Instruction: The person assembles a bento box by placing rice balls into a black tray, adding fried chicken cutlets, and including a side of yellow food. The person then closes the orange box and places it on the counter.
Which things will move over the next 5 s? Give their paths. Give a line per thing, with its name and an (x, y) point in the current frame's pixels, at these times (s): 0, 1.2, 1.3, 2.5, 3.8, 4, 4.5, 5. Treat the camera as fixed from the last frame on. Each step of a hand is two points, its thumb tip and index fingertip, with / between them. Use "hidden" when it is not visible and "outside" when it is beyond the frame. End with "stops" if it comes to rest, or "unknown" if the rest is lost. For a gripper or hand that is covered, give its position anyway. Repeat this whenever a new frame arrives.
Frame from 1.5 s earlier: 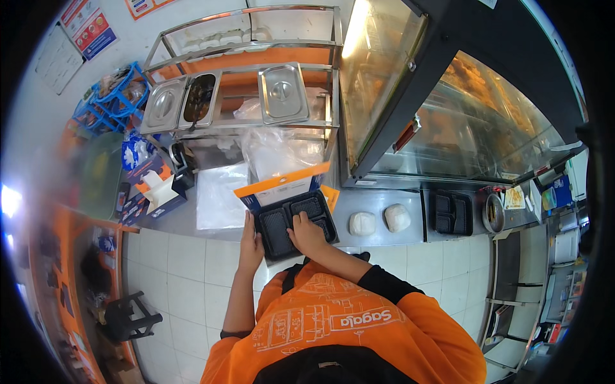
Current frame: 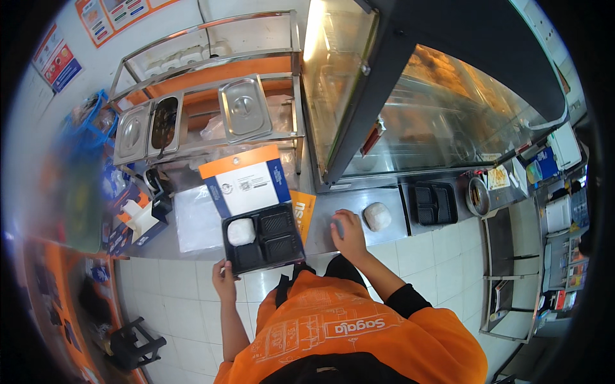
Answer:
black compartment tray: (263, 238) (249, 231) stops
orange and blue cardboard meal box: (303, 213) (315, 233) (314, 238) (329, 252) (326, 215) (314, 220) (315, 213) (320, 218)
black compartment tray: (434, 204) (434, 204) (434, 204) (434, 204) (322, 250) (331, 259) (319, 260) (324, 269)
left hand: (228, 261)/(227, 259) (275, 260)/(249, 235) (302, 261)/(274, 229) (287, 268)/(292, 259) (287, 255)/(293, 250) (277, 254)/(284, 251) (284, 256)/(291, 249) (284, 255)/(289, 246)
right hand: (328, 228)/(329, 217) (346, 256)/(338, 241) (330, 260)/(316, 247) (359, 243)/(362, 221) (330, 256)/(325, 250) (339, 257)/(338, 259) (322, 265)/(327, 255) (322, 272)/(335, 269)

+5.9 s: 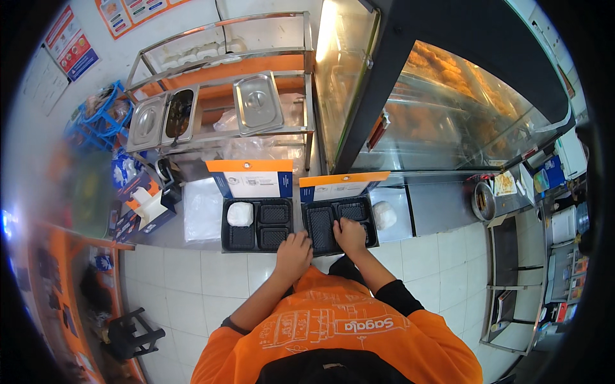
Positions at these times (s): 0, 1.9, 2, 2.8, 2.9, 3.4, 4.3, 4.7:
white wrapped rice ball: (384, 215) (390, 201) (384, 202) (321, 217) stops
left hand: (311, 251)/(311, 242) (333, 251)/(324, 245) (333, 251)/(324, 246) (326, 241)/(323, 234) (333, 230)/(330, 224) unknown
right hand: (335, 222)/(342, 228) (375, 212)/(383, 193) (370, 212)/(377, 193) (354, 226)/(353, 201) (441, 206)/(439, 187) (539, 55)/(541, 59) unknown

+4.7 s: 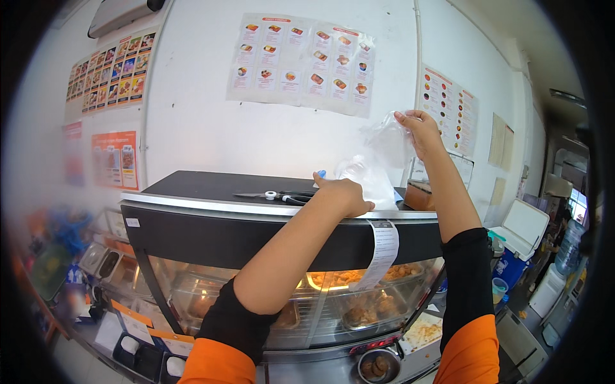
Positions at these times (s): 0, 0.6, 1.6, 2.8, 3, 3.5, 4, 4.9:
clear plastic glove: (386, 142) (391, 150) (433, 329) (510, 322) (524, 294) (536, 275) (526, 271) (525, 276)
left hand: (371, 206)/(352, 197) (357, 131)/(357, 125) (428, 344)/(427, 334) (501, 322)/(502, 320) (517, 293)/(518, 291) (533, 293)/(532, 288) (524, 275)/(526, 270) (521, 299)/(524, 295)
right hand: (396, 112)/(404, 113) (425, 128)/(424, 134) (427, 337)/(439, 332) (515, 325)/(518, 320) (530, 299)/(533, 294) (534, 284)/(536, 285) (532, 284)/(533, 281) (536, 276)/(525, 269)

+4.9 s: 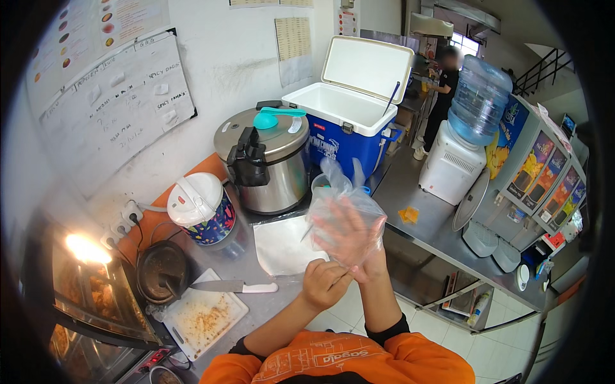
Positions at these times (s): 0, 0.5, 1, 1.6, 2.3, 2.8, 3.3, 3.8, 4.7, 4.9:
clear plastic glove: (345, 216) (353, 225) (338, 233) (317, 225) (282, 254) (224, 296) hidden hidden hidden hidden
white-handled kitchen knife: (235, 287) (235, 287) (235, 287) (235, 287) (235, 287) (235, 287) (235, 287) (235, 287) (240, 282) (238, 303)
round brown patty: hidden hidden hidden hidden hidden outside (173, 383) (173, 373) (198, 321) (206, 324)
left hand: (349, 273)/(353, 270) (350, 274)/(351, 274) (347, 279)/(347, 275) (339, 271)/(338, 262) (304, 295)/(298, 289) (273, 327)/(266, 320) outside outside (207, 331)/(189, 318) (212, 339)/(196, 331)
right hand: (382, 217)/(342, 197) (380, 229)/(355, 197) (372, 222)/(340, 200) (352, 204)/(320, 190) (300, 231)/(277, 220) (224, 281)/(207, 272) (175, 380)/(168, 378) (176, 364)/(178, 364) (274, 285)/(273, 279) (274, 306)/(270, 301)

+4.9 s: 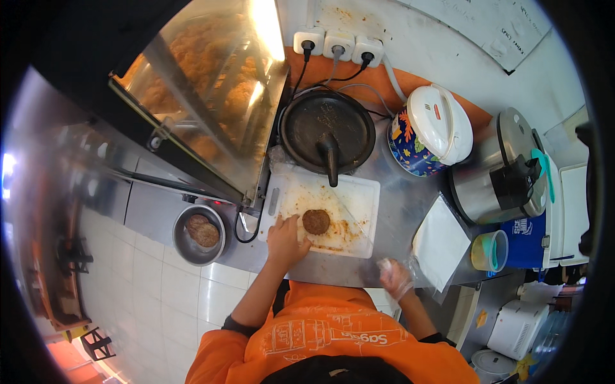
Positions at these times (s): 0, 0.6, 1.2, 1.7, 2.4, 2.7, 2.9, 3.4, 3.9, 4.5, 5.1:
white-handled kitchen knife: (365, 240) (327, 229) (320, 223) (314, 236) (347, 206) (345, 213) stops
round brown patty: (316, 222) (316, 222) (316, 222) (316, 222) (316, 222) (314, 216) (318, 213) (330, 213) (172, 235) (107, 189) (102, 187)
left hand: (303, 239)/(296, 215) (331, 178)/(309, 156) (317, 171)/(297, 153) (312, 176)/(296, 158) (273, 260)/(269, 247) (262, 282)/(261, 272) (234, 288)/(234, 279) (166, 274)/(167, 266) (126, 242)/(123, 237) (116, 253)/(113, 245) (106, 220)/(107, 214)
right hand: (381, 271)/(381, 261) (336, 259)/(341, 256) (335, 261)/(333, 247) (328, 269)/(325, 257) (338, 231)/(349, 219) (304, 225)/(318, 204) (318, 221)/(326, 207) (337, 212)/(334, 202) (188, 233)/(185, 225) (111, 189)/(106, 185) (142, 224)/(140, 216)

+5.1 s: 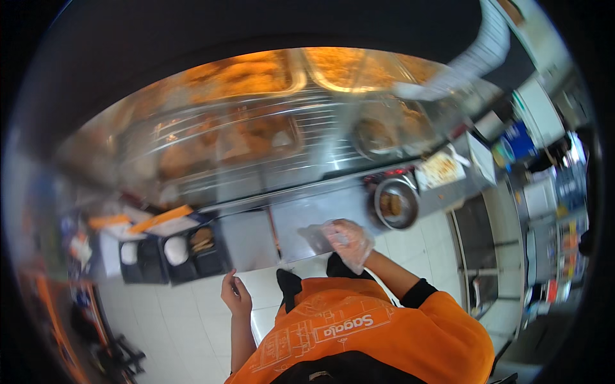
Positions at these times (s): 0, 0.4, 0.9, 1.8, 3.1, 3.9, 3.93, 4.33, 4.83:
white-handled kitchen knife: (451, 152) (451, 152) (451, 152) (428, 161) (433, 172) (430, 178) (431, 178) (434, 181) (428, 169)
round brown patty: (394, 205) (381, 209) (406, 190) (429, 166) stops
left hand: (237, 278)/(235, 269) (357, 239)/(352, 231) (341, 243)/(336, 242) (426, 163)/(420, 151) (423, 135)/(414, 124) (423, 138)/(415, 127) (423, 139)/(416, 127) (423, 142)/(414, 132) (439, 154)/(432, 144)
right hand: (332, 235)/(328, 226) (384, 213)/(385, 198) (416, 186)/(412, 183) (450, 178)/(448, 175) (450, 186)/(449, 186) (446, 193)/(443, 191) (447, 194)/(444, 191) (450, 194)/(448, 194) (453, 187)/(450, 184)

